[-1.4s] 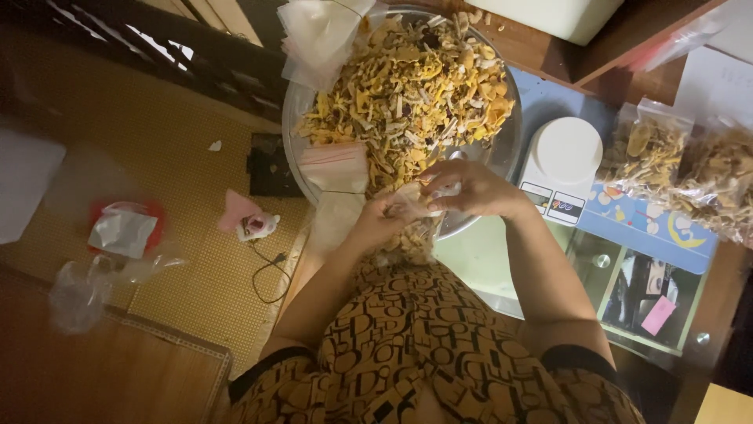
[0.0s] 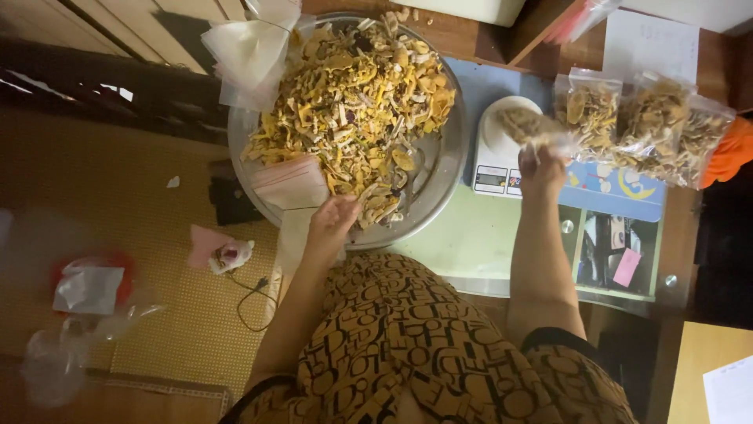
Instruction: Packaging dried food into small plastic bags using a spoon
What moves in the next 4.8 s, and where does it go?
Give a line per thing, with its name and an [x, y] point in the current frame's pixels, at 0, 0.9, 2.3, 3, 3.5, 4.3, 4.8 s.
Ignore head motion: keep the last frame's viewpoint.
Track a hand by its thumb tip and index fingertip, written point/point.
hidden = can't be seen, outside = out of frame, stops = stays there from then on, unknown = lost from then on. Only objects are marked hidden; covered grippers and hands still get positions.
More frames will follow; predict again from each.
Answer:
small clear zip bag of dried food: [529, 127] [515, 139] [384, 213] [379, 212] [384, 216] [369, 204] [398, 201]
left hand: [359, 207]/[356, 198] [360, 210]/[356, 202] [364, 199]/[364, 219] [352, 207]/[364, 193] [365, 214]/[370, 205] [351, 173]/[357, 171] [420, 218]/[401, 209]
right hand: [545, 145]/[550, 147] [547, 182]/[523, 190] [407, 196]/[409, 183] [402, 202]/[398, 188] [402, 203]/[401, 195] [404, 243]/[393, 204] [424, 227]/[425, 218]

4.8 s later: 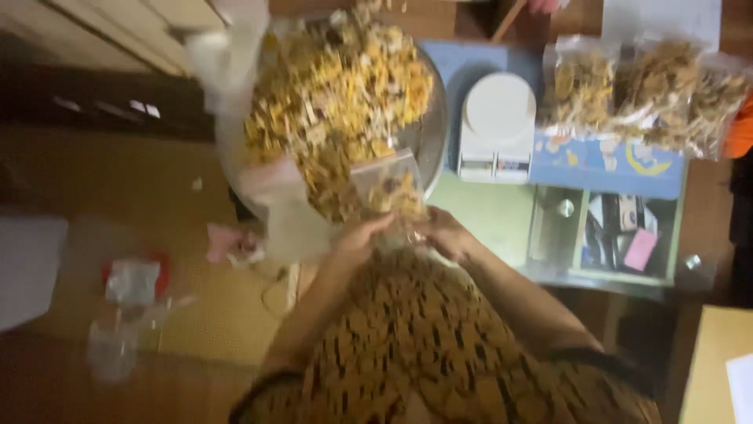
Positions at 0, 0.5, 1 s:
small clear zip bag of dried food: [393, 197] [428, 198] [511, 107]
left hand: [402, 217]/[389, 207] [443, 187]/[432, 224] [541, 109]/[519, 90]
right hand: [409, 225]/[416, 214] [443, 229]/[446, 215] [627, 105]/[664, 87]

